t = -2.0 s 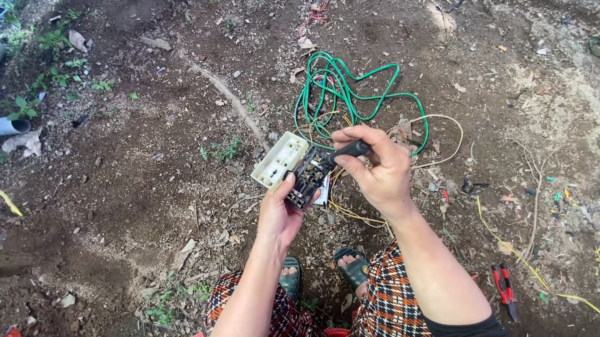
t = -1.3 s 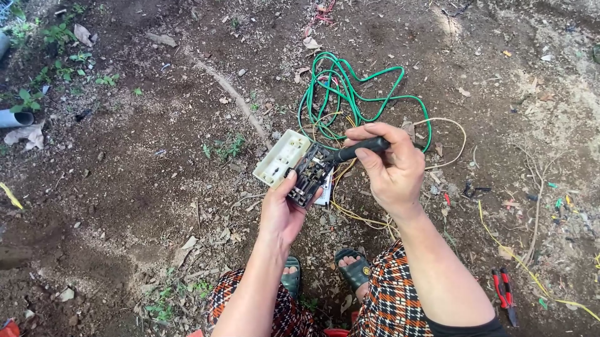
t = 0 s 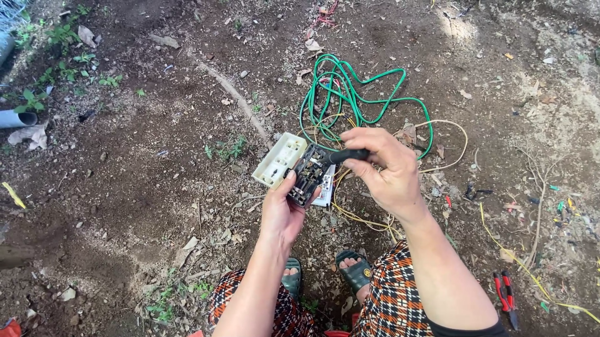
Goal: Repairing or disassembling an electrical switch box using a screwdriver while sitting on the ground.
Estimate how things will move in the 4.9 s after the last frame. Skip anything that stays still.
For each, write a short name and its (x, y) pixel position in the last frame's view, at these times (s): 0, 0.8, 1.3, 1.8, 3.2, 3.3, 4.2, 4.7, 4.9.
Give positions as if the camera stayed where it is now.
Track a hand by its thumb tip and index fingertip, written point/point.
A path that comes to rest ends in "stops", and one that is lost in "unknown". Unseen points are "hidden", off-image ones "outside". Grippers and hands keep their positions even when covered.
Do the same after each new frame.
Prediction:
open switch box (black base with cream cover): (294, 169) (290, 166) (286, 166) (284, 164) (281, 163) (280, 163) (278, 160) (279, 160) (285, 162)
black-handled screwdriver: (343, 156) (350, 157) (342, 163) (337, 162) (329, 167) (329, 166) (331, 163) (344, 157) (332, 171)
left hand: (291, 174)/(296, 171) (287, 172)/(293, 170) (284, 171)/(291, 168) (281, 169)/(287, 165) (281, 169)/(284, 165) (281, 170)/(284, 165) (276, 167)/(281, 159) (277, 167)/(284, 159) (283, 169)/(288, 162)
right hand: (343, 156)/(348, 143) (358, 153)/(353, 142) (357, 166)/(344, 157) (347, 168)/(337, 154) (340, 172)/(334, 161) (335, 170)/(332, 160) (338, 169)/(333, 159) (343, 159)/(337, 144) (326, 169)/(326, 159)

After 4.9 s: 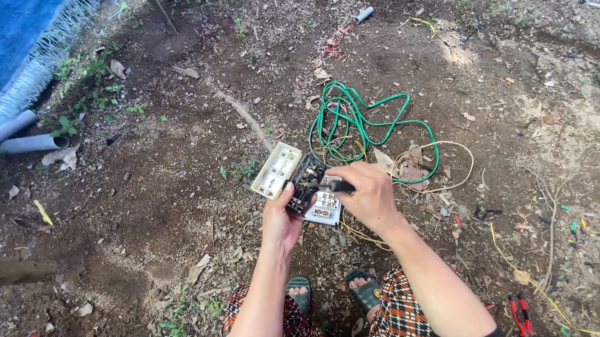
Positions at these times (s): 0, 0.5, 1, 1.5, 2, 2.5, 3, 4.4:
open switch box (black base with cream cover): (292, 178) (299, 182) (302, 184) (319, 190) (322, 193) (290, 178) (291, 177) (296, 177)
black-handled screwdriver: (335, 185) (325, 197) (326, 202) (347, 187) (352, 176) (351, 168) (335, 189) (316, 199)
left hand: (289, 184)/(294, 178) (299, 191)/(303, 188) (300, 193)/(303, 192) (319, 201)/(322, 194) (322, 199)/(325, 194) (285, 183)/(295, 177) (286, 183)/(295, 179) (293, 185)/(298, 182)
right hand: (330, 183)/(329, 174) (324, 184)/(328, 182) (324, 188)/(334, 189) (335, 188)/(339, 183) (347, 182)/(342, 162) (352, 179)/(356, 160) (334, 194)/(341, 181) (313, 205)/(316, 191)

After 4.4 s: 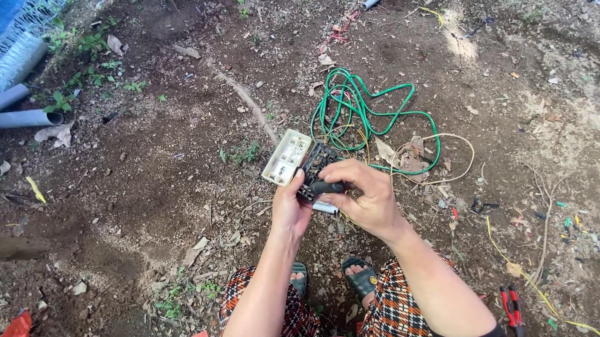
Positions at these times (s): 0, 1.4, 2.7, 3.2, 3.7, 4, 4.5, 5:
black-handled screwdriver: (324, 187) (318, 186) (321, 181) (321, 182) (321, 181) (327, 189) (330, 179) (377, 196)
right hand: (321, 193)/(324, 179) (325, 189)/(312, 178) (329, 184)/(327, 170) (327, 182)/(320, 174) (330, 182)/(315, 173) (317, 199)/(317, 180) (326, 176)/(319, 175) (314, 188)/(316, 188)

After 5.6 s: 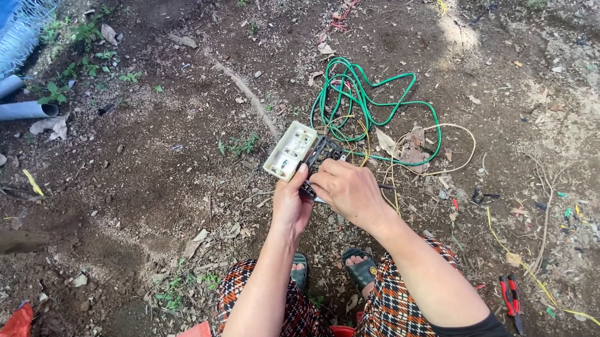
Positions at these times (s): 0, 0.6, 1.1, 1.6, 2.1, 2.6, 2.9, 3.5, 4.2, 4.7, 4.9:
open switch box (black base with cream cover): (302, 159) (304, 159) (305, 160) (305, 161) (322, 169) (331, 172) (317, 163) (308, 159) (298, 158) (302, 157) (297, 158)
black-handled screwdriver: (381, 185) (383, 183) (385, 182) (387, 182) (347, 162) (361, 149) (377, 147) (368, 159) (353, 157) (357, 153) (355, 150)
left hand: (302, 165)/(305, 160) (303, 164)/(308, 160) (306, 166)/(311, 163) (304, 166)/(309, 162) (325, 175)/(329, 171) (334, 178)/(336, 174) (313, 170)/(319, 164) (303, 168)/(309, 162) (295, 164)/(303, 157) (300, 162)/(311, 157) (293, 166)/(301, 161)
right hand: (314, 182)/(316, 183) (318, 178)/(320, 183) (318, 182)/(321, 184) (316, 180)/(324, 183) (334, 155)/(333, 157) (356, 146)/(343, 122) (361, 146)/(366, 116) (374, 157)/(385, 135) (349, 159)/(360, 146) (352, 150)/(365, 140) (351, 146)/(362, 137)

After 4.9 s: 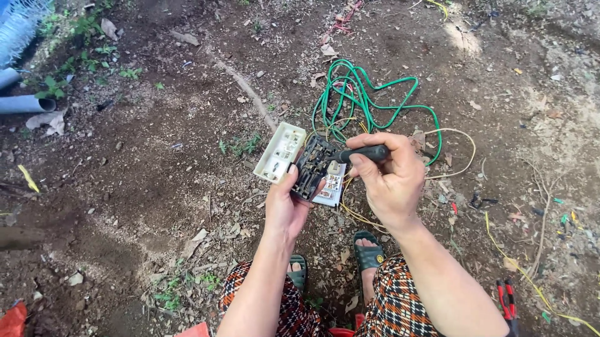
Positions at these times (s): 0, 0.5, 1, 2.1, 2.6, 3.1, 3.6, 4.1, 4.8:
black-handled screwdriver: (357, 154) (348, 154) (342, 159) (338, 152) (358, 150) (345, 148) (331, 153) stops
left hand: (292, 168)/(301, 163) (287, 166)/(297, 160) (285, 167)/(294, 166) (284, 167)/(290, 169) (288, 167)/(294, 161) (290, 167)/(296, 159) (287, 168)/(296, 162) (269, 160)/(292, 159) (280, 167)/(291, 163)
right hand: (353, 151)/(365, 142) (341, 152)/(352, 142) (333, 162)/(344, 142) (332, 159)/(345, 139) (354, 145)/(369, 131) (346, 149)/(365, 134) (334, 159)/(335, 131) (332, 163)/(338, 131) (335, 163)/(350, 137)

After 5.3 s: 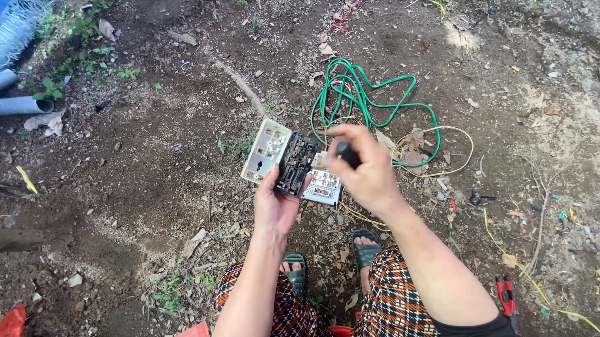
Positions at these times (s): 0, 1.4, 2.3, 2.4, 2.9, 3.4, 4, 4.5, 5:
open switch box (black base with cream cover): (280, 158) (312, 163) (304, 164) (303, 163) (304, 163) (303, 159) (305, 159) (303, 158) (306, 165)
black-handled screwdriver: (346, 154) (311, 186) (348, 161) (337, 167) (328, 172) (311, 192) (318, 184) (307, 194) (351, 169)
left hand: (273, 164)/(285, 158) (305, 182)/(314, 177) (296, 169)/(309, 169) (295, 169)/(309, 170) (296, 169)/(312, 166) (293, 172)/(307, 167) (296, 174)/(310, 165) (293, 172)/(307, 167) (297, 170)/(312, 168)
right hand: (324, 159)/(329, 133) (298, 179)/(298, 177) (336, 163)/(333, 157) (330, 170)/(326, 164) (317, 170)/(318, 168) (301, 194)/(305, 187) (302, 189)/(307, 188) (298, 191)/(302, 187) (325, 168)/(326, 167)

